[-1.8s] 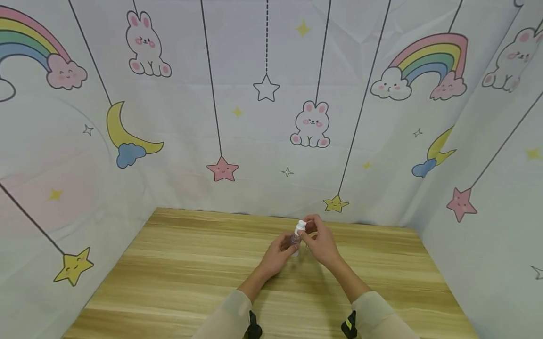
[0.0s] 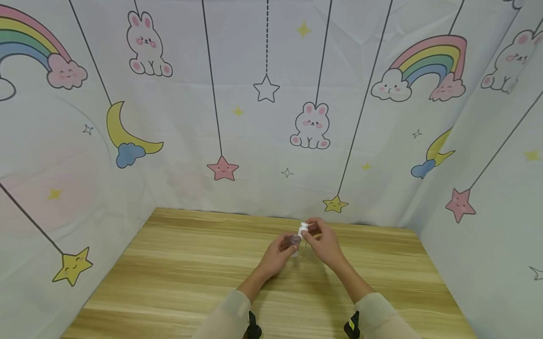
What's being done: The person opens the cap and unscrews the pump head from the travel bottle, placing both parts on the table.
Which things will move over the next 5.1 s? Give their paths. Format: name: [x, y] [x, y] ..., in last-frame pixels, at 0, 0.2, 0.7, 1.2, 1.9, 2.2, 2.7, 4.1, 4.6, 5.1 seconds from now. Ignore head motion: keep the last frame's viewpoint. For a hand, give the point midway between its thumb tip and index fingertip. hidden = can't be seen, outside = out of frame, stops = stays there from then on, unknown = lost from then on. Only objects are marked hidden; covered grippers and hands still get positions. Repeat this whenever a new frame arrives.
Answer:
white pump head: [304, 229] [304, 230] [304, 231] [305, 231] [306, 232] [308, 232] [310, 234] [315, 236] [318, 237] [320, 239]
right hand: [298, 226] [298, 227] [298, 227] [300, 227] [302, 228] [302, 228] [303, 229] [310, 232] [312, 233] [315, 235]

